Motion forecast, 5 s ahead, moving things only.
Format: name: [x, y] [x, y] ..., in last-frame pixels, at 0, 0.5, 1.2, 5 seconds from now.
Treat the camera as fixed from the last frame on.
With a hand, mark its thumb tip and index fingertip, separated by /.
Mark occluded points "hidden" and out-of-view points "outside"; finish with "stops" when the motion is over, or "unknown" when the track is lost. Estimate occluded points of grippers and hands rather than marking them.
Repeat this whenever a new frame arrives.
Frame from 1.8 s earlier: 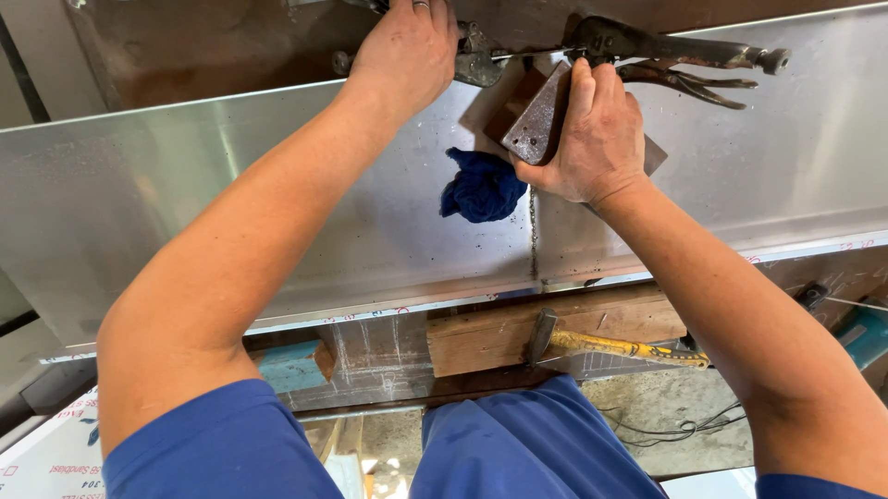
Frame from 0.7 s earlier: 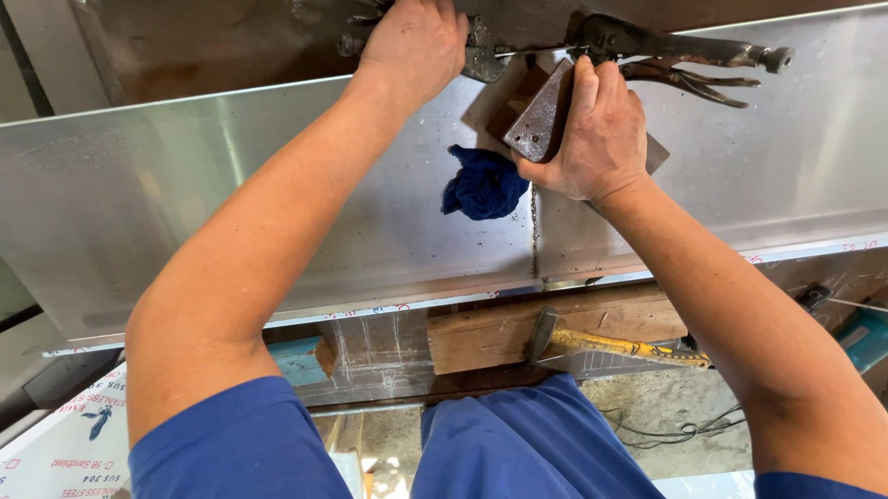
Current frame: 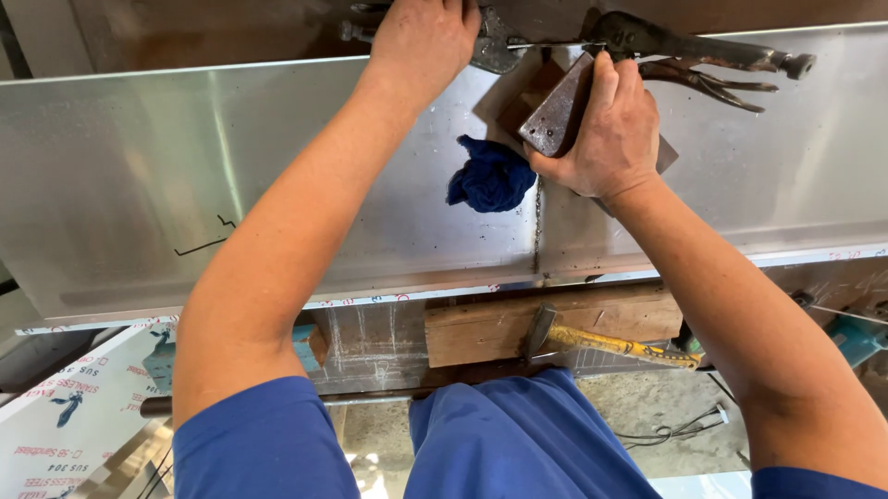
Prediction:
dark steel locking pliers: [483, 44] [399, 24] [399, 24] hidden
rusty steel I-beam block: [580, 116] [581, 119] [580, 112] [697, 169]
left hand: [442, 30]/[458, 0] [483, 55]/[492, 14] [453, 124]/[446, 83] [450, 260]/[419, 275]
right hand: [537, 150]/[603, 56] [535, 153]/[604, 55] [543, 155]/[604, 68] [582, 227]/[589, 218]

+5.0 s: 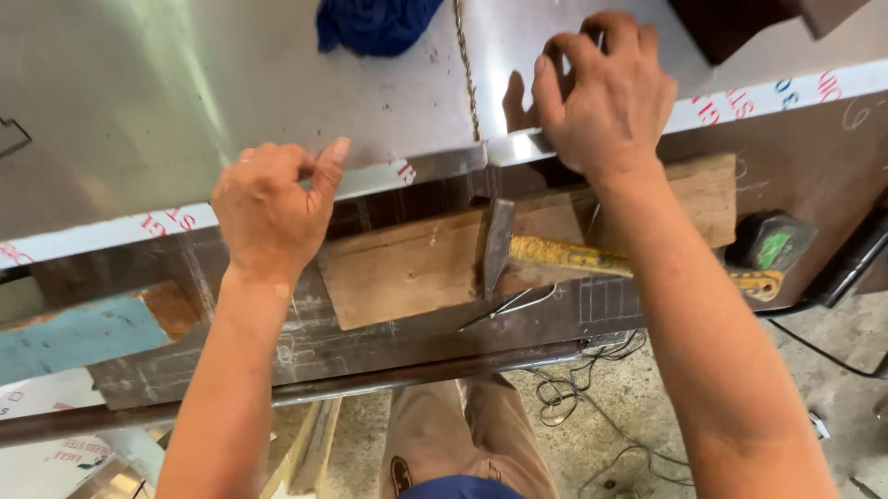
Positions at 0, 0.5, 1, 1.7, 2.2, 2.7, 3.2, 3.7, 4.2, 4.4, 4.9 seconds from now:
dark steel locking pliers: hidden hidden hidden outside outside outside outside outside outside outside [246, 85]
left hand: [337, 138]/[303, 172] [359, 152]/[279, 180] [384, 139]/[309, 168] outside outside outside outside outside outside outside outside/[48, 36]

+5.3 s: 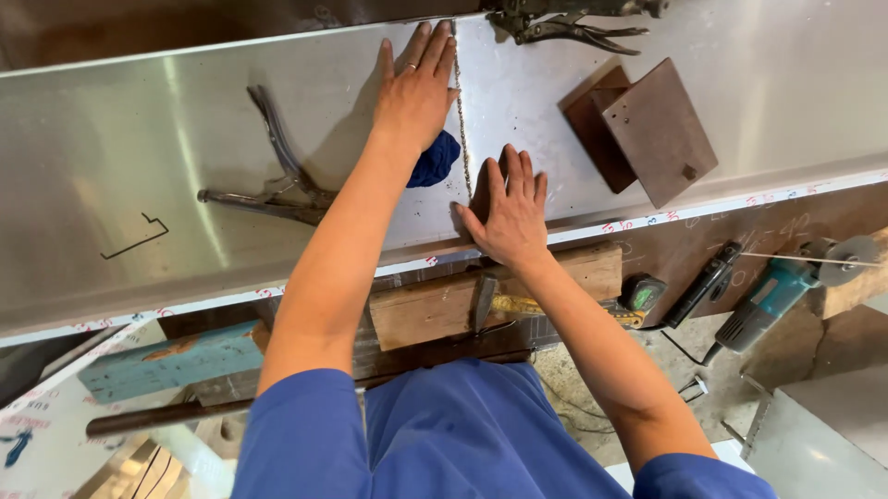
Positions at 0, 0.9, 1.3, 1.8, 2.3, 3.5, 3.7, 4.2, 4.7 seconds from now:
rusty locking pliers: [569, 17] [576, 17] [576, 12] outside [564, 135] [505, 208] stops
left hand: [454, 93]/[453, 41] [453, 103]/[451, 41] [452, 101]/[448, 38] [450, 100]/[448, 39] [454, 95]/[444, 52] [450, 30]/[448, 26] [452, 31]/[450, 26] [452, 65]/[450, 44] [456, 85]/[457, 49]
right hand: [460, 210]/[493, 159] [668, 6]/[628, 22] [665, 7]/[618, 27] [673, 37]/[625, 93] [648, 162]/[649, 201] [469, 153]/[458, 73] [470, 162]/[459, 76] [469, 159]/[458, 81] [467, 150]/[457, 79]

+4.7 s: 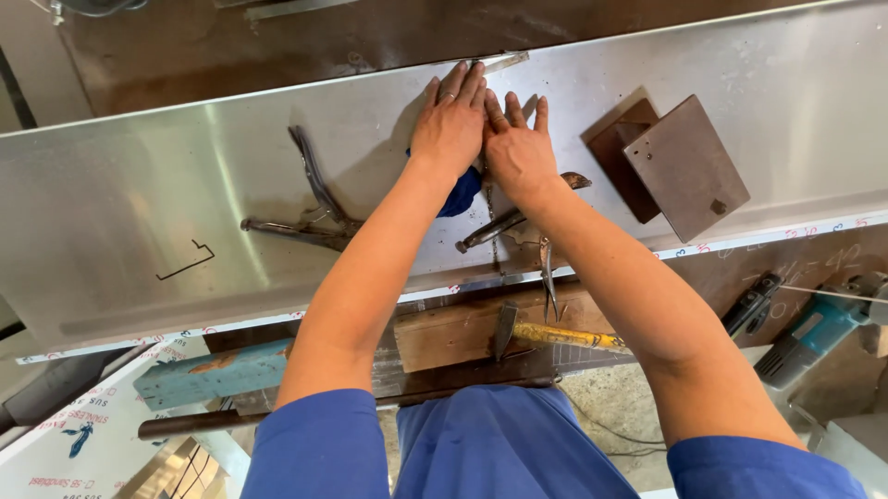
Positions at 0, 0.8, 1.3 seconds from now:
thin metal strip: [502, 62] [417, 147] [417, 177]
left hand: [478, 114]/[480, 79] [419, 193]/[405, 171] [136, 185]/[100, 177]
right hand: [488, 175]/[480, 107] [485, 182]/[474, 110] [504, 200]/[499, 97]

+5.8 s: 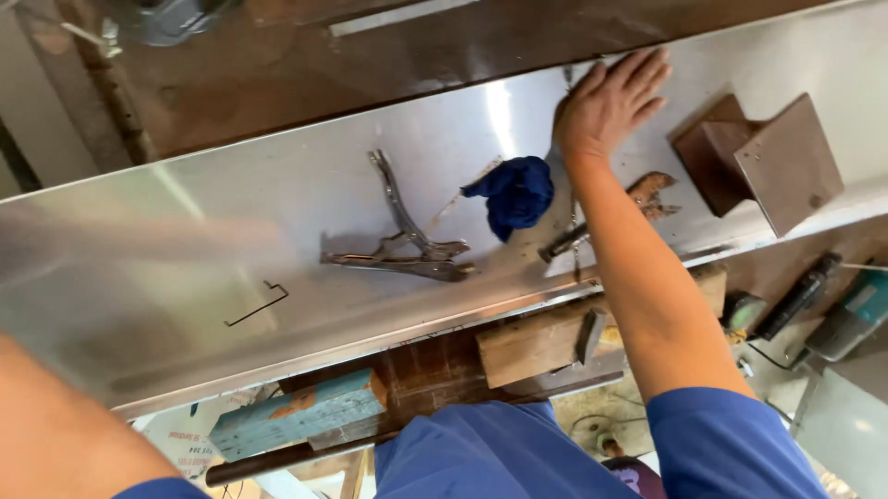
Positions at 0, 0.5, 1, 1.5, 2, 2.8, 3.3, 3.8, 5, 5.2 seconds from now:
yellow-handled hammer: [608, 334] [608, 334] [608, 334] [608, 334] [608, 334] [608, 334] [608, 334] [608, 334] [608, 334] [638, 335]
right hand: [602, 69]/[649, 53] [595, 63]/[644, 47] [598, 60]/[647, 41] [616, 55]/[663, 38] [629, 57]/[675, 40] [633, 56]/[683, 39] [625, 55]/[671, 36] [627, 54]/[675, 35] [700, 280]/[695, 291] [694, 310]/[694, 317]

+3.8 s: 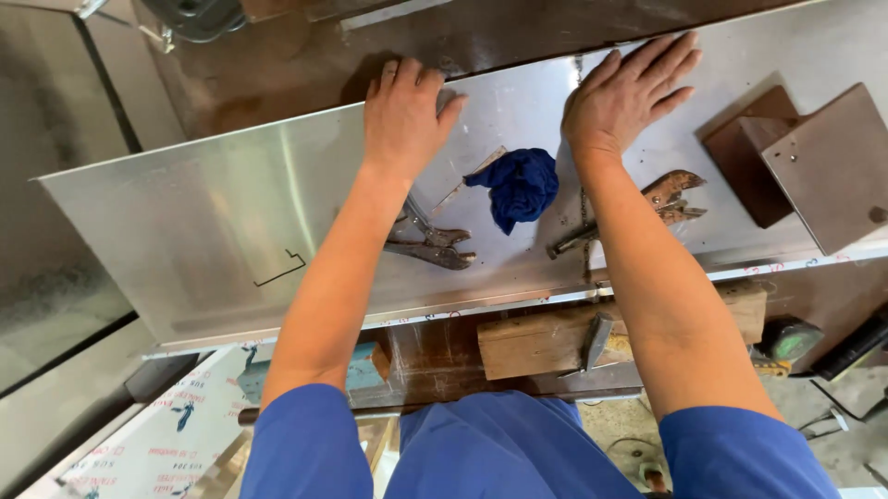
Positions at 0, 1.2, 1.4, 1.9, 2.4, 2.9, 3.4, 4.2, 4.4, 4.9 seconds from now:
yellow-handled hammer: [622, 345] [622, 345] [637, 356] [631, 338] [613, 345] [654, 142] [652, 127] [618, 110] [611, 109] [612, 164]
left hand: [452, 97]/[423, 78] [523, 154]/[530, 98] [521, 162]/[533, 102] [515, 144]/[520, 93] [508, 142]/[523, 76] [511, 157]/[523, 89] [514, 171]/[521, 91] [508, 180]/[517, 96] stops
right hand: [613, 51]/[670, 30] [678, 300]/[676, 313] [683, 335]/[685, 343] [665, 370]/[671, 344] [636, 370]/[649, 358] [663, 185]/[685, 191] [660, 152]/[688, 153] [620, 131]/[655, 124] [617, 135]/[652, 127] [615, 183]/[649, 170]

